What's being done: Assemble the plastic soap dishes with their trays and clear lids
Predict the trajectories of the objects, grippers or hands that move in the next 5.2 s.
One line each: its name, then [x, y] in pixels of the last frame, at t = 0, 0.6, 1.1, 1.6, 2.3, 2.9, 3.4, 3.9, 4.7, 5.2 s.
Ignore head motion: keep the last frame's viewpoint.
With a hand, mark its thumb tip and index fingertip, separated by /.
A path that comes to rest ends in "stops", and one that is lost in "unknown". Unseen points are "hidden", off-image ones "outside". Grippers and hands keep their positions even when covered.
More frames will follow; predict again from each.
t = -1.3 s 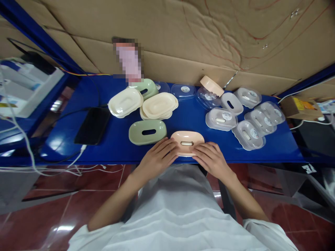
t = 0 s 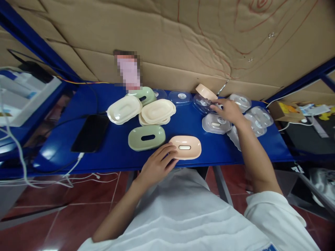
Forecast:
clear lid with sticker: [203, 102] [198, 107] [187, 138] [186, 145] [186, 146] [188, 143] [190, 143] [188, 143] [186, 144] [190, 147]
grey slotted tray: [228, 111] [228, 111] [228, 111] [228, 111] [228, 111] [228, 111] [228, 111] [228, 111] [220, 104] [218, 103]
left hand: [176, 159]/[180, 156] [177, 159]/[180, 154] [179, 159]/[182, 146] [176, 158]/[179, 147] [176, 160]/[177, 151] [181, 154]/[181, 144] [181, 154]/[184, 145] [181, 155]/[183, 145] [180, 157]/[181, 141] [180, 157]/[185, 144]
right hand: [211, 106]/[211, 103] [206, 101]/[203, 99] [199, 151]/[196, 143] [192, 159]/[184, 151] [192, 160]/[183, 154] [194, 156]/[187, 147] [194, 156]/[189, 147] [194, 157]/[188, 147] [206, 108]/[208, 103] [215, 108]/[215, 104]

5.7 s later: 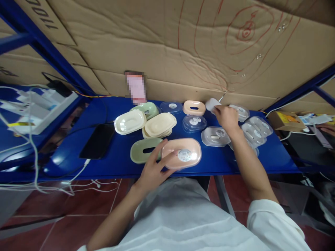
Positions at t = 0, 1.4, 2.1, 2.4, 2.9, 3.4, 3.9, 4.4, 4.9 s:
peach soap dish with slotted tray: [181, 153] hidden [214, 118] stops
clear lid with sticker: [182, 154] hidden [218, 112] stops
grey slotted tray: [213, 105] [181, 109] stops
green slotted tray: [146, 150] [154, 151] [150, 155] [145, 151] [182, 149] [180, 151] stops
cream soap dish base: [160, 124] [160, 124] [168, 130] [180, 150] [183, 159] [180, 160] [180, 159] stops
clear lid with sticker: [194, 123] [194, 123] [194, 123] [194, 123] [194, 123] [194, 123] [194, 123] [194, 122] [186, 127]
left hand: [175, 163]/[177, 151] [148, 165]/[152, 159] [144, 169]/[148, 164] [143, 166]/[144, 161] [177, 158]/[179, 152] [168, 155]/[171, 150] [141, 130]/[140, 121] [192, 130]/[193, 120] [179, 136]/[182, 125]

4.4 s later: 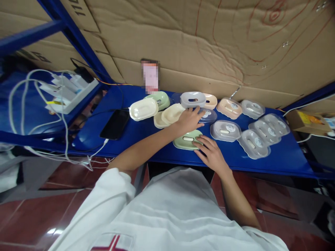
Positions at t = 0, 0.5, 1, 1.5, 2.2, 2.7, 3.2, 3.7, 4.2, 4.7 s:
green slotted tray: [188, 139] [188, 139] [188, 139] [188, 139] [215, 121] [233, 102] stops
cream soap dish base: [173, 114] [173, 114] [173, 114] [173, 114] [173, 114] [173, 114] [173, 114] [177, 110] [182, 112] [192, 133]
clear lid with sticker: [204, 115] [197, 118] [189, 136] [188, 138] [217, 119] [234, 100] stops
grey soap dish with clear lid: [226, 131] [226, 131] [226, 131] [226, 131] [226, 131] [226, 131] [226, 125] [230, 120] stops
left hand: [202, 123]/[204, 113] [189, 126]/[193, 116] [180, 147]/[187, 137] [180, 148]/[183, 139] [179, 146]/[182, 134] [180, 147]/[185, 140] [186, 137]/[191, 130] [184, 120]/[184, 115] [181, 119]/[183, 116] [186, 141]/[188, 140]
right hand: [196, 151]/[192, 144] [197, 152]/[195, 140] [196, 150]/[195, 136] [196, 152]/[193, 139] [218, 134]/[227, 117] [231, 109]/[243, 97] [216, 130]/[217, 120] [196, 122]/[195, 116] [202, 120]/[199, 111] [201, 110]/[197, 105]

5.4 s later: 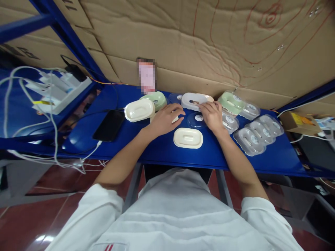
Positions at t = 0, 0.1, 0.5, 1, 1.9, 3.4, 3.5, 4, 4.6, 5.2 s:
peach slotted tray: [209, 99] [209, 99] [209, 99] [209, 99] [209, 99] [209, 99] [209, 99] [200, 105] [182, 114] [180, 122]
grey slotted tray: [195, 102] [197, 102] [190, 137] [185, 140] [184, 145] [230, 117] stops
cream soap dish base: [188, 138] [188, 138] [189, 146] [185, 148] hidden hidden hidden hidden hidden hidden
cream soap dish base: [160, 119] [160, 119] [160, 119] [160, 119] [160, 119] [170, 121] [176, 121] [179, 117] [180, 122] hidden
clear lid with sticker: [198, 120] [198, 120] [198, 120] [198, 120] [185, 143] [231, 115] stops
left hand: [182, 117]/[184, 116] [184, 123]/[187, 116] [182, 148]/[185, 142] [179, 150]/[179, 146] [179, 155]/[178, 135] [170, 134]/[172, 129] [175, 130]/[177, 127] [177, 128]/[180, 119] [176, 125]/[178, 116] [175, 129]/[175, 126]
right hand: [201, 110]/[196, 107] [202, 114]/[197, 110] [198, 150]/[194, 144] [208, 133]/[199, 122] [186, 157]/[181, 145] [218, 124]/[221, 110] [207, 125]/[204, 113] [197, 112]/[196, 106] [189, 124]/[185, 117] [187, 119]/[183, 117]

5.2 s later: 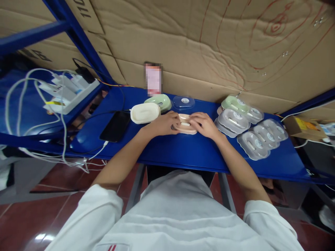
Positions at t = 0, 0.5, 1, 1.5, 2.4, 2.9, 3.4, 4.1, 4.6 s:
peach slotted tray: [185, 124] [183, 129] [183, 127] [185, 126] [187, 122] [198, 113] stops
green slotted tray: [159, 103] [159, 103] [159, 103] [159, 103] [159, 103] [159, 103] [158, 105] [182, 140] [181, 141]
cream soap dish base: [145, 113] [145, 113] [145, 113] [145, 113] [145, 113] [151, 119] [180, 142] [182, 150] [181, 149]
clear lid with sticker: [184, 102] [187, 111] [184, 124] [185, 124] [187, 121] [198, 112] stops
left hand: [178, 131]/[179, 128] [177, 136]/[177, 134] [178, 131]/[182, 119] [177, 132]/[181, 123] [179, 128]/[185, 121] [159, 137]/[165, 131] [155, 118]/[157, 108] [174, 151]/[177, 146] [167, 122]/[164, 111]
right hand: [191, 121]/[187, 120] [190, 120]/[188, 112] [190, 130]/[187, 122] [189, 136]/[185, 125] [192, 132]/[190, 122] [186, 139]/[181, 126] [188, 154]/[182, 147] [190, 156]/[187, 145] [192, 154]/[186, 148]

